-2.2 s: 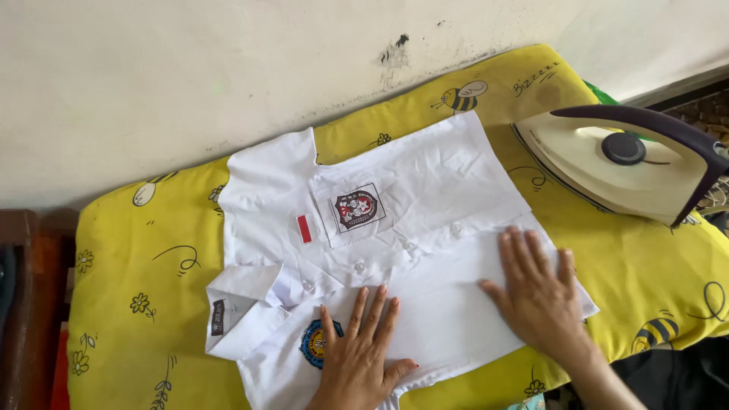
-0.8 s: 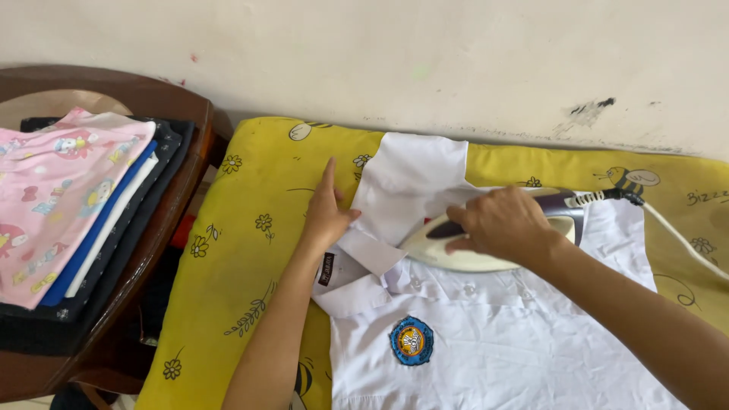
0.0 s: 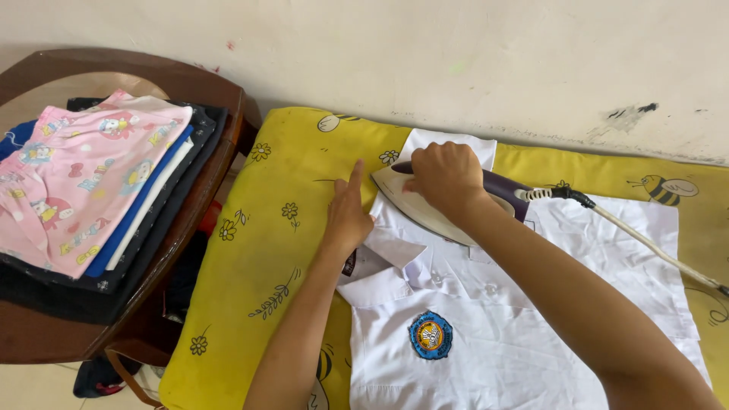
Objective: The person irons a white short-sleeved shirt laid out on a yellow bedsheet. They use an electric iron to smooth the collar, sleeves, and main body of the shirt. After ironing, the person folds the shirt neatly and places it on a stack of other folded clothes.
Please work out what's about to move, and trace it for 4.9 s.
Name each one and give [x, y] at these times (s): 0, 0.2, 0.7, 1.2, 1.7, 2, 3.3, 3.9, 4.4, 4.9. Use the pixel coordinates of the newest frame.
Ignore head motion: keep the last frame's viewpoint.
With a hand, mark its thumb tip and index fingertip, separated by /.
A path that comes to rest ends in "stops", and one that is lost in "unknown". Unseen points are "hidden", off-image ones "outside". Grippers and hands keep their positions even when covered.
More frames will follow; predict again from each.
cream and purple electric iron: [456, 203] [478, 227] [490, 229] [474, 225] [465, 225] [560, 261] [525, 284] [511, 276] [537, 278] [536, 215]
left hand: [369, 219]/[357, 163] [369, 219]/[356, 163] [379, 229]/[361, 177] [352, 234]/[359, 233] [350, 236]/[353, 237] [415, 272]/[415, 254] [384, 274]/[385, 287] [382, 273]/[383, 287] [381, 273]/[384, 278] [380, 265]/[380, 280]
right hand: [407, 191]/[430, 174] [434, 227]/[454, 204] [445, 237]/[461, 212] [430, 237]/[442, 211] [411, 227]/[436, 206] [497, 248]/[537, 227] [469, 286]/[485, 257] [467, 295]/[477, 268] [483, 303]/[503, 275] [486, 225]/[513, 197]

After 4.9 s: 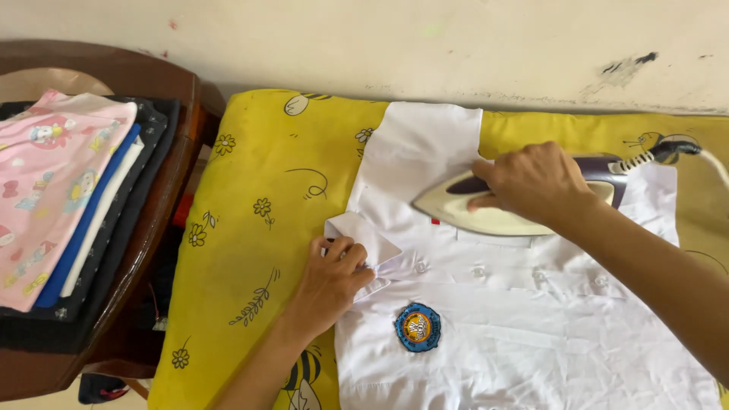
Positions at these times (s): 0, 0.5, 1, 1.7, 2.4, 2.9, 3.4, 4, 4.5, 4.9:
cream and purple electric iron: [522, 196] [592, 207] [578, 191] [678, 216] [592, 203] [557, 188] [667, 196] [700, 242] [694, 315] [667, 235]
left hand: [358, 261]/[359, 277] [359, 267]/[364, 281] [405, 249]/[412, 245] [476, 152]/[475, 145] [458, 140]/[447, 140] [461, 124]/[445, 131] [532, 205]/[514, 168] [525, 211]/[514, 165] [529, 211]/[520, 168] [526, 269]/[515, 219]
right hand: [469, 208]/[497, 175] [529, 199]/[575, 177] [521, 179]/[549, 153] [610, 197]/[642, 171] [529, 193]/[555, 171] [498, 180]/[526, 155] [612, 161]/[660, 149] [654, 191]/[715, 204] [645, 261]/[705, 277] [639, 181]/[675, 192]

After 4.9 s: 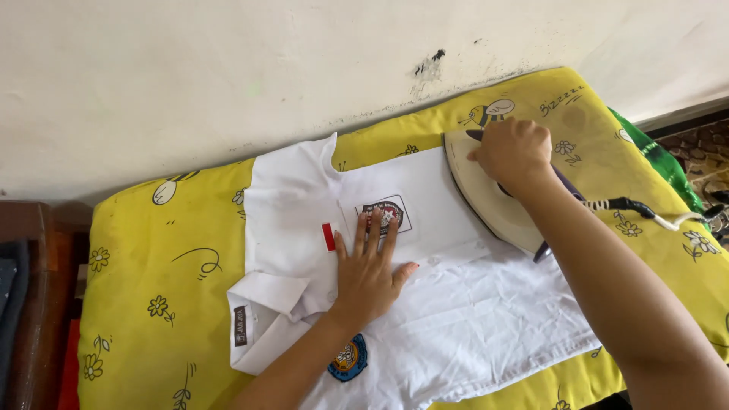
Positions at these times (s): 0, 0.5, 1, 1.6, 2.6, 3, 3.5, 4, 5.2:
cream and purple electric iron: [509, 188] [532, 208] [498, 225] [488, 238] [480, 225] [616, 189] [622, 181] stops
white short-sleeved shirt with badges: [412, 271] [412, 271] [412, 271] [412, 271] [412, 271] [412, 271] [412, 266] [406, 217] [406, 215]
left hand: [416, 262]/[394, 221] [416, 264]/[395, 218] [345, 280]/[324, 241] [338, 285]/[317, 248] [322, 284]/[304, 249] [324, 282]/[304, 248] [273, 188]/[247, 194] [266, 132]/[259, 141] [445, 354]/[412, 343]
right hand: [474, 153]/[502, 151] [487, 186]/[524, 174] [449, 246]/[469, 211] [439, 247]/[461, 217] [433, 226]/[451, 199] [569, 158]/[622, 155] [489, 148]/[501, 132] [494, 86]/[501, 85] [620, 155]/[640, 146]

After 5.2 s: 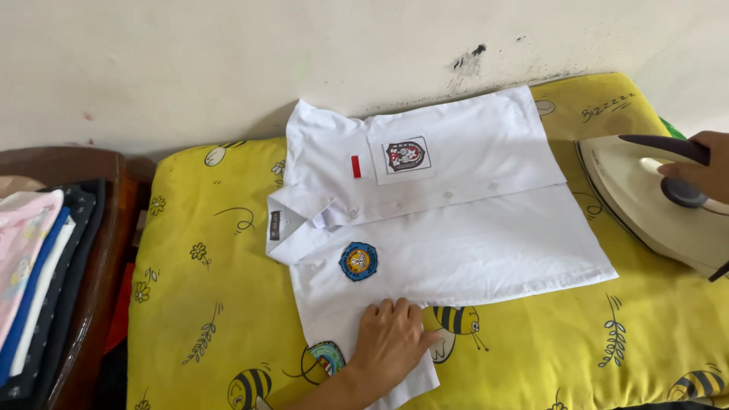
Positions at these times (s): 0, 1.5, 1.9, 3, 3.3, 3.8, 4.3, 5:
cream and purple electric iron: [666, 196] [526, 273] [472, 263] [403, 256] [403, 256] [403, 256] [381, 253] [389, 257]
left hand: [441, 335]/[411, 321] [383, 358]/[396, 341] [328, 301]/[309, 297] [300, 310]/[295, 287] [298, 309]/[292, 282] [303, 317]/[288, 277] [299, 315]/[284, 278] [307, 334]/[264, 293]
right hand: [658, 167]/[683, 160] [491, 304]/[521, 272] [432, 266]/[459, 236] [266, 230]/[252, 239] [274, 270]/[257, 253] [265, 262]/[249, 241] [320, 269]/[312, 238] [335, 289]/[334, 264]

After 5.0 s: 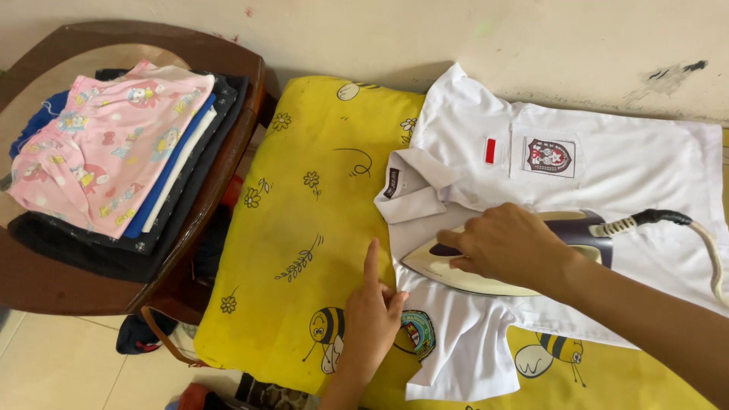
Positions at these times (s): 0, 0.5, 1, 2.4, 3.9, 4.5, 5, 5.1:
cream and purple electric iron: [507, 253] [503, 247] [501, 251] [656, 342] [582, 291] [638, 303] [590, 218] [602, 236]
left hand: [405, 295]/[377, 241] [399, 296]/[367, 251] [396, 296]/[362, 253] [391, 292]/[382, 244] [470, 351]/[489, 322] [481, 275]/[493, 256] [445, 203]/[449, 206] [444, 201]/[450, 204]
right hand: [452, 264]/[458, 239] [453, 274]/[449, 245] [451, 284]/[445, 255] [595, 330]/[602, 296] [528, 291]/[550, 270] [589, 281]/[606, 258] [543, 215]/[561, 197] [555, 239]/[573, 218]

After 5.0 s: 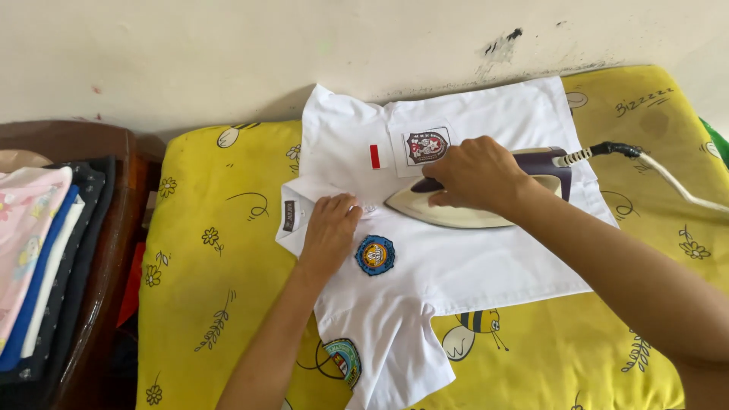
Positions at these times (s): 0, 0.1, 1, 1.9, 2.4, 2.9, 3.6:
cream and purple electric iron: [481, 190] [494, 203] [587, 252] [569, 226] [549, 271] [632, 273] [551, 186]
left hand: [352, 216]/[357, 218] [350, 215]/[356, 216] [347, 214]/[355, 213] [352, 216]/[356, 215] [349, 215]/[356, 217] [361, 217]/[357, 215] [353, 206]/[336, 178]
right hand: [431, 203]/[443, 181] [447, 223]/[458, 198] [547, 216]/[539, 190] [516, 213]/[536, 195] [494, 280]/[498, 247] [566, 264]/[579, 240] [505, 160]/[529, 145]

